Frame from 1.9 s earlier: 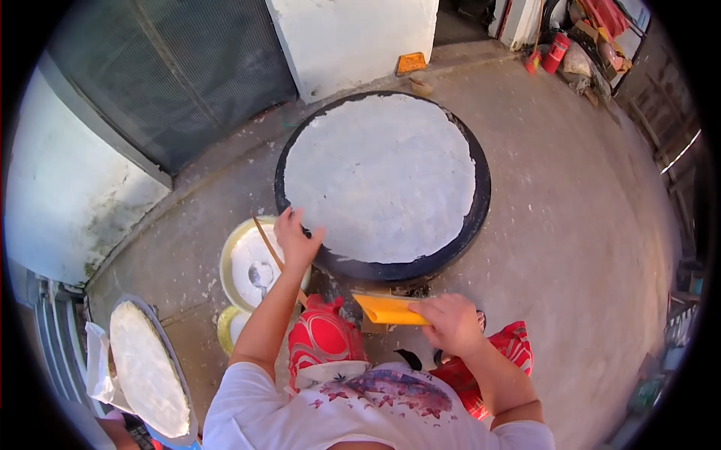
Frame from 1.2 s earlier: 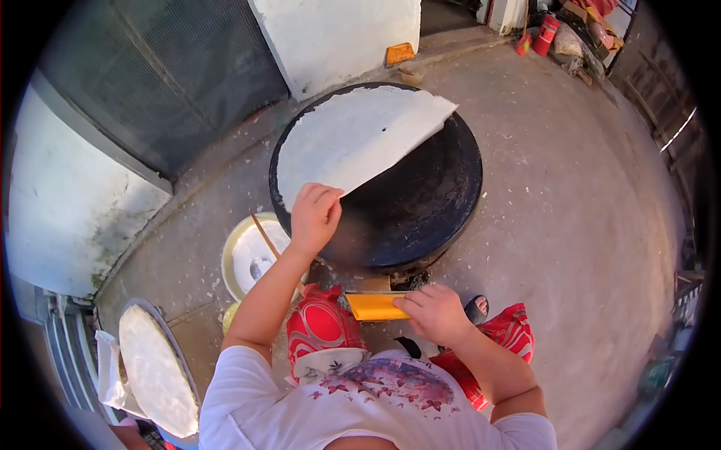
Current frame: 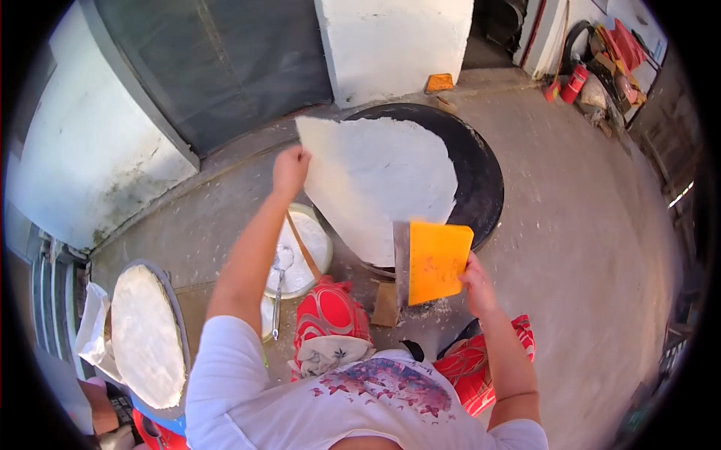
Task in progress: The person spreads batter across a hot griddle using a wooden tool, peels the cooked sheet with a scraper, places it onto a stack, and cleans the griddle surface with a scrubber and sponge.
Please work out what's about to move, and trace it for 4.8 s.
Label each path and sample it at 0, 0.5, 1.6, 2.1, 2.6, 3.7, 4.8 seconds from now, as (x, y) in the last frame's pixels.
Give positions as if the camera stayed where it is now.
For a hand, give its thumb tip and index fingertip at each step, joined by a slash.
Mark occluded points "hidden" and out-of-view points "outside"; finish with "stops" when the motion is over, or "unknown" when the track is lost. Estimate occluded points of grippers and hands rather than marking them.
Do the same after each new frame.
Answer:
thin round cooked sheet: (377, 183) (190, 201) (150, 339) (154, 338) (146, 334) stops
orange scraper with metal blade: (433, 262) (334, 178) (214, 308) (286, 246) (259, 237) (160, 347) (164, 346)
left hand: (308, 155)/(306, 157) (128, 161)/(124, 163) (167, 400)/(164, 394) (155, 405)/(154, 400) (174, 373)/(161, 365) (161, 365)/(165, 361) (292, 357)/(259, 326)
right hand: (462, 274)/(452, 252) (320, 123)/(349, 72) (177, 279)/(167, 269) (257, 218)/(257, 211) (241, 233)/(249, 244) (326, 275)/(326, 277) (437, 304)/(441, 303)

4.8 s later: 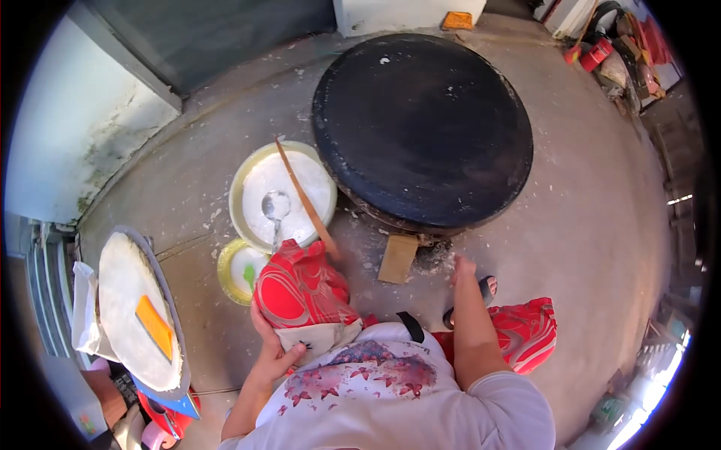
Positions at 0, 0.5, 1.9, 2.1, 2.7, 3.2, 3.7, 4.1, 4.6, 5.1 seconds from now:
steel wool scrubber: (434, 258) (431, 256) (408, 78) (356, 70) (397, 41) (499, 78) (511, 172) (496, 70) (520, 108) (386, 68)
left hand: (300, 344)/(256, 304) (310, 343)/(258, 298) (254, 305)/(267, 290) (282, 290)/(275, 281) (289, 299)/(254, 287) (294, 300)/(255, 288) (293, 310)/(257, 295) unknown
right hand: (445, 259)/(449, 258) (425, 258)/(428, 255) (404, 91)/(398, 85) (351, 79)/(343, 75) (389, 45)/(384, 40) (505, 87)/(501, 76) (509, 192)/(505, 175) (500, 77)/(499, 70) (526, 120)/(521, 109) (388, 85)/(376, 77)

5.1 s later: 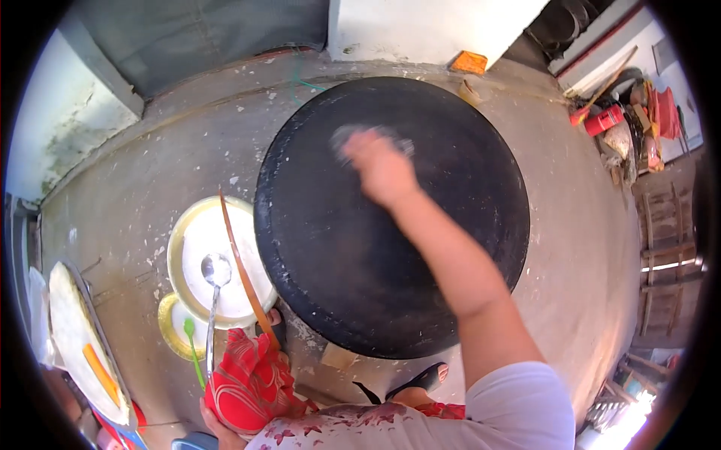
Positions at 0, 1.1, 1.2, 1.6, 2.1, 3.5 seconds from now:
steel wool scrubber: (367, 143) (419, 357) (472, 332) (410, 362) (380, 362) (380, 362)
tan rectangular sponge: (339, 357) (339, 357) (339, 357) (339, 357) (339, 358) (311, 431)
long curved wooden spreader: (244, 276) (244, 276) (244, 276) (244, 276) (244, 276) (206, 306)
right hand: (366, 164)/(352, 148) (425, 368)/(409, 360) (475, 341)/(468, 329) (416, 353)/(416, 346) (337, 359)/(337, 357) (275, 432)/(268, 421)

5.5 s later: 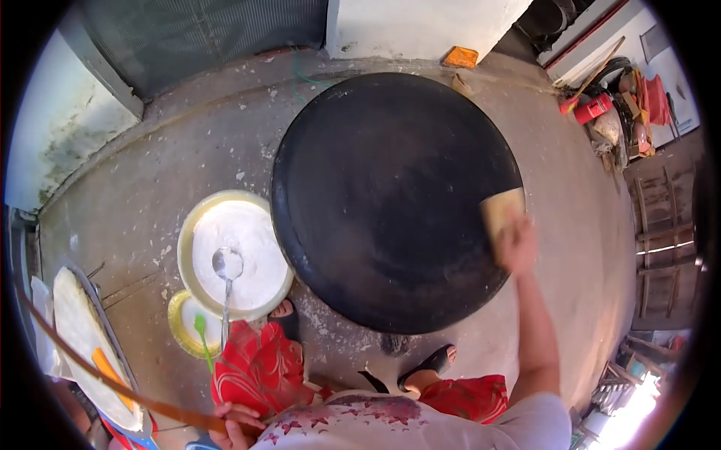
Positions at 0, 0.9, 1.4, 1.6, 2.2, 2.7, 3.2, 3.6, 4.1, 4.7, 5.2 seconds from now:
tan rectangular sponge: (504, 217) (538, 190) (286, 201) (341, 354) (358, 332) hidden hidden hidden hidden hidden hidden
long curved wooden spreader: (113, 385) (98, 377) (114, 419) (134, 430) (144, 407) (212, 415) (185, 375) (196, 343) (198, 347) (200, 342) (195, 355)
left hand: (230, 428)/(228, 405) (239, 413)/(231, 390) (231, 443)/(223, 424) (220, 445)/(217, 428) (228, 442)/(226, 427) outside/(278, 438) (210, 367)/(197, 358) (208, 371)/(215, 371) (205, 363)/(211, 363) (210, 361)/(215, 361) (202, 372)/(201, 370)
right hand: (501, 230)/(506, 208) (535, 179)/(542, 162) (318, 221)/(291, 205) (356, 371)/(333, 359) (358, 348)/(373, 326) outside (240, 412)/(217, 392) (221, 349)/(216, 337) (225, 352)/(218, 336) (228, 345)/(221, 337) (225, 358)/(218, 349)

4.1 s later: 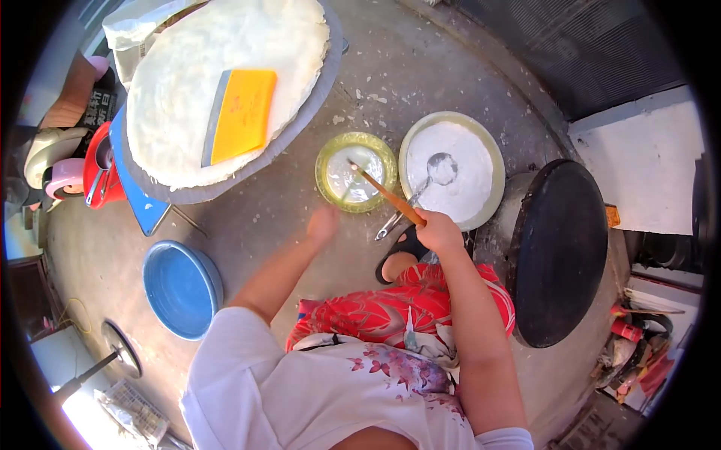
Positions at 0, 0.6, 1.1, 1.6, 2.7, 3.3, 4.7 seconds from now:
long curved wooden spreader: (391, 197) (398, 196) (400, 202) (404, 203) (549, 252) (540, 284) (560, 269)
green spatula: (347, 191) (351, 189) (343, 184) (352, 187) (360, 191) (368, 170) (470, 117)
left hand: (337, 207)/(334, 211) (337, 210)/(334, 213) (325, 210)/(320, 207) (331, 216)/(330, 218) (357, 218)/(349, 193) (343, 196)/(338, 197) (472, 118)/(468, 114)
right hand: (422, 226)/(420, 209) (431, 225)/(424, 212) (437, 233)/(429, 220) (438, 235)/(432, 219) (543, 327)/(546, 311) (526, 355)/(530, 342) (540, 343)/(545, 330)

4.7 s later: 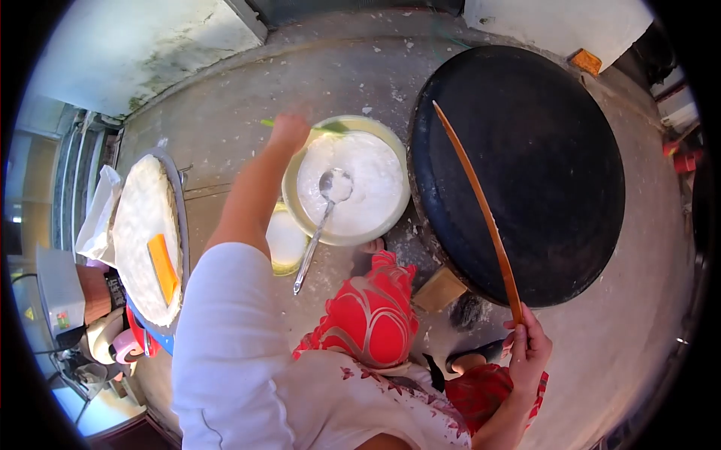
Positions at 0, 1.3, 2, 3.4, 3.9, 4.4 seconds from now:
long curved wooden spreader: (488, 216) (441, 270) (434, 261) (380, 200) (373, 187) (373, 187)
green spatula: (310, 127) (299, 211) (295, 229) (277, 255) (249, 295) hidden
off-white patterned cloth: (349, 374) (349, 374) (349, 374) (349, 374) (349, 374) (332, 383)
left hand: (303, 130)/(301, 129) (292, 247)/(297, 238) (290, 257)/(298, 251) (277, 275)/(276, 269) (289, 323)/(282, 300) (290, 379)/(294, 370)
right hand: (521, 327)/(523, 306) (485, 366)/(488, 347) (473, 343)/(472, 327) (391, 264)/(395, 245) (385, 255)/(394, 237) (439, 369)/(444, 352)

